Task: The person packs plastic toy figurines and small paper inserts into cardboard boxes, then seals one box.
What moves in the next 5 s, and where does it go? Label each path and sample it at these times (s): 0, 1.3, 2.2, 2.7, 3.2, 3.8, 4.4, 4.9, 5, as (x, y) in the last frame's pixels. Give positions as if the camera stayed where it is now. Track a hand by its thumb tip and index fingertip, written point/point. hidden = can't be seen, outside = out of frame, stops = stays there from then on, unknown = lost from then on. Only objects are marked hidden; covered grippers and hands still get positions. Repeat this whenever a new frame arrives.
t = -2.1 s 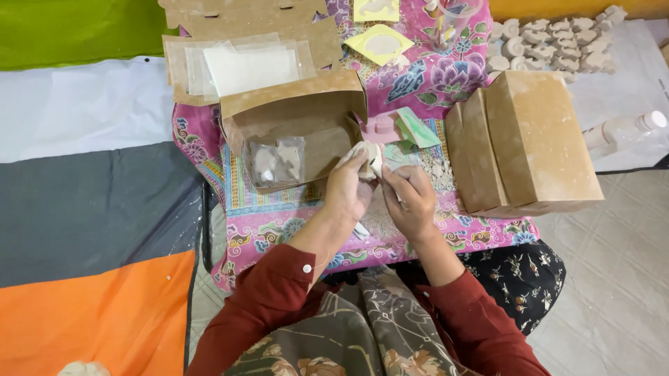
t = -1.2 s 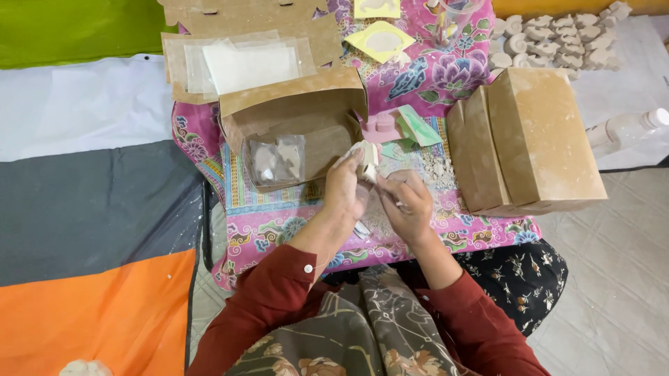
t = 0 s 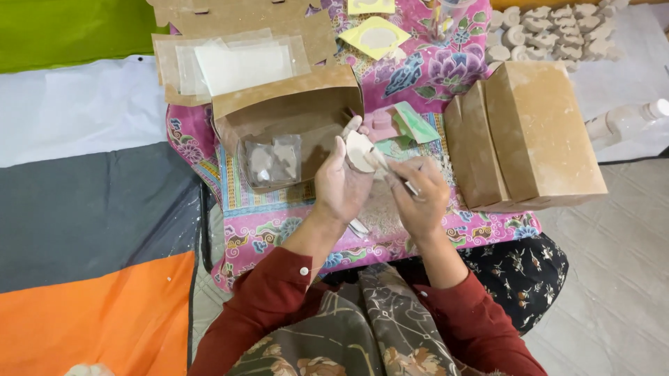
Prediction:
white scallop shell figurine: (360, 151) (357, 140) (357, 140) (357, 145) (360, 146) (359, 162) (367, 159) (378, 158) (380, 157)
small metal scraping tool: (395, 173) (378, 165) (383, 159) (389, 157) (384, 158) (368, 190) (380, 177) (407, 161) (398, 160)
left hand: (339, 138)/(357, 119) (339, 131)/(355, 112) (343, 135)/(349, 125) (346, 140)/(344, 140) (354, 142)/(355, 146) (332, 134)/(360, 138) (341, 135)/(380, 135) (348, 133)/(399, 133) (353, 133)/(401, 131)
right hand: (384, 171)/(386, 165) (365, 167)/(374, 158) (371, 162)/(379, 153) (383, 156)/(391, 143) (375, 160)/(384, 148) (360, 180)/(358, 173) (370, 174)/(371, 165) (393, 163)/(395, 152) (390, 163)/(393, 151)

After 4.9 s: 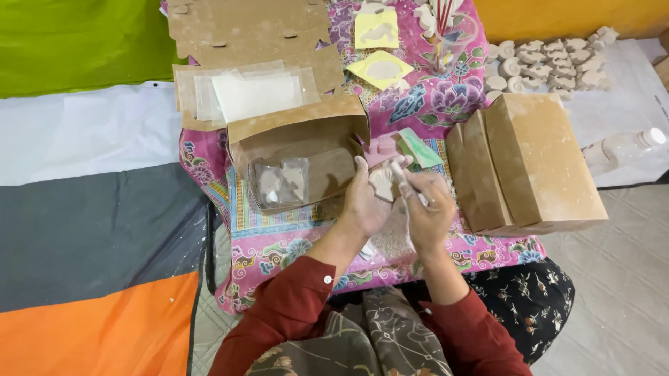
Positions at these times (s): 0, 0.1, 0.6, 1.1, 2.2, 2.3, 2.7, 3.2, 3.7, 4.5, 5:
white scallop shell figurine: (383, 183) (384, 182) (379, 178) (383, 176) (376, 168) (373, 165) (369, 165) (370, 168) (369, 166) (371, 166) (371, 175)
small metal scraping tool: (411, 186) (402, 185) (400, 191) (396, 188) (389, 182) (375, 188) (377, 186) (393, 176) (376, 192) (397, 177) (391, 178)
left hand: (354, 158)/(403, 159) (358, 158)/(404, 157) (350, 155)/(395, 153) (358, 154)/(396, 151) (346, 137)/(390, 136) (342, 137)/(388, 135) (337, 136)/(384, 134) (339, 141)/(386, 138) (340, 142)/(373, 149) (364, 148)/(372, 153) (370, 154)/(379, 159)
right hand: (397, 188)/(400, 177) (394, 187)/(398, 176) (393, 185)/(392, 176) (390, 186)/(392, 177) (380, 182)/(379, 176) (372, 188)/(372, 179) (374, 181)/(375, 172) (388, 174)/(386, 168) (373, 189)/(373, 183) (393, 175)/(400, 166) (394, 177)/(387, 177)

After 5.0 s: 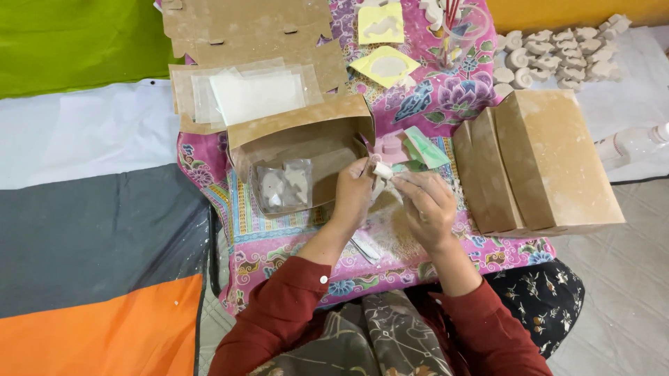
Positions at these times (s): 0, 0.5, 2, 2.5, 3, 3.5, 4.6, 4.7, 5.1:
white scallop shell figurine: (376, 178) (382, 177) (372, 181) (367, 189) (364, 187) (379, 193) hidden hidden (419, 193)
small metal scraping tool: (397, 182) (403, 185) (407, 185) (387, 188) (375, 223) hidden hidden hidden (401, 230)
left hand: (375, 156)/(384, 161) (384, 154)/(391, 161) (373, 158)/(370, 163) (329, 156)/(385, 158) (333, 153)/(378, 162) (363, 154)/(387, 154) (368, 138)/(403, 139) (384, 147)/(411, 144) (422, 194)/(423, 172)
right hand: (401, 181)/(393, 181) (406, 186)/(402, 191) (405, 188)/(408, 187) (375, 192)/(398, 180) (378, 219)/(396, 200) (388, 202)/(390, 162) (391, 223)/(395, 176) (406, 197)/(409, 164) (419, 187)/(428, 171)

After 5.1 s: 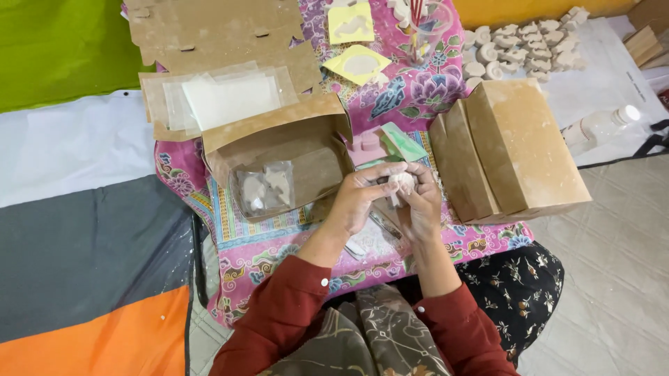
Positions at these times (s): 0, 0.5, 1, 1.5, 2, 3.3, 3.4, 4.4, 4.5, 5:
white scallop shell figurine: (400, 186) (390, 192) (377, 196) (378, 194) (358, 188) hidden hidden (409, 214) stops
clear plastic bag: hidden hidden hidden hidden hidden hidden hidden (239, 94) (241, 93) (232, 67)
left hand: (402, 186)/(402, 164) (368, 165)/(373, 162) (378, 161)/(381, 166) (355, 161)/(370, 172) (340, 160)/(355, 170) (390, 150)/(380, 137) (405, 159)/(384, 133) (252, 105)/(244, 76) (253, 104)/(246, 73) (218, 36)/(220, 40)
right hand: (400, 180)/(408, 164) (393, 184)/(397, 174) (381, 174)/(378, 182) (401, 128)/(394, 122) (359, 181)/(361, 172) (372, 167)/(366, 146) (373, 184)/(369, 159) (409, 206)/(405, 196) stops

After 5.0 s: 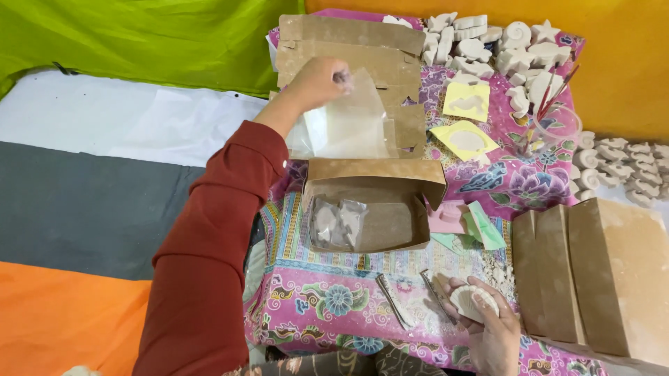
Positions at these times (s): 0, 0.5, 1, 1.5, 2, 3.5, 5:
white scallop shell figurine: (474, 303) (477, 300) (523, 239) (614, 289) (529, 318) (469, 290) hidden
clear plastic bag: (348, 113) (331, 26) (458, 220) (500, 250) (440, 281) (427, 304) (448, 268)
left hand: (347, 85)/(347, 90) outside (463, 182)/(474, 184) (413, 239)/(409, 227) (416, 270)/(392, 250) (416, 302)/(418, 283) (453, 236)/(467, 239)
right hand: (475, 296)/(471, 283) (466, 295)/(464, 279) (485, 238)/(489, 209) (595, 289)/(585, 259) (504, 307)/(512, 292) (469, 301)/(476, 273) (482, 250)/(471, 246)

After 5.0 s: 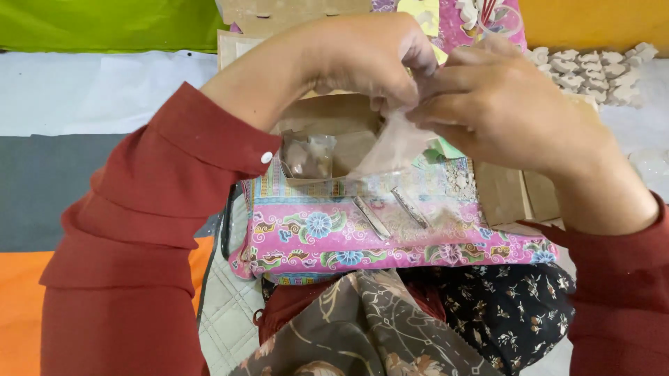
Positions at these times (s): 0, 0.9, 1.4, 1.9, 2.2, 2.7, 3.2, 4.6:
white scallop shell figurine: hidden (377, 152) (354, 185) (353, 190) (341, 181) (333, 146) (314, 80) (306, 45)
clear plastic bag: (395, 141) (392, 88) (379, 139) (380, 149) (370, 150) (360, 118) (325, 5) (307, 56)
left hand: (395, 108)/(409, 112) (360, 133)/(348, 82) (353, 189)/(345, 180) (351, 197)/(344, 188) (342, 189)/(342, 177) (335, 158)/(334, 147) (313, 85)/(306, 79) (290, 59)/(284, 44)
right hand: (423, 119)/(413, 117) (372, 163)/(389, 124) (399, 152)/(406, 142) (411, 118)/(432, 59) (384, 116)/(374, 42) (365, 72)/(344, 42) (358, 7)/outside (331, 67)/(336, 46)

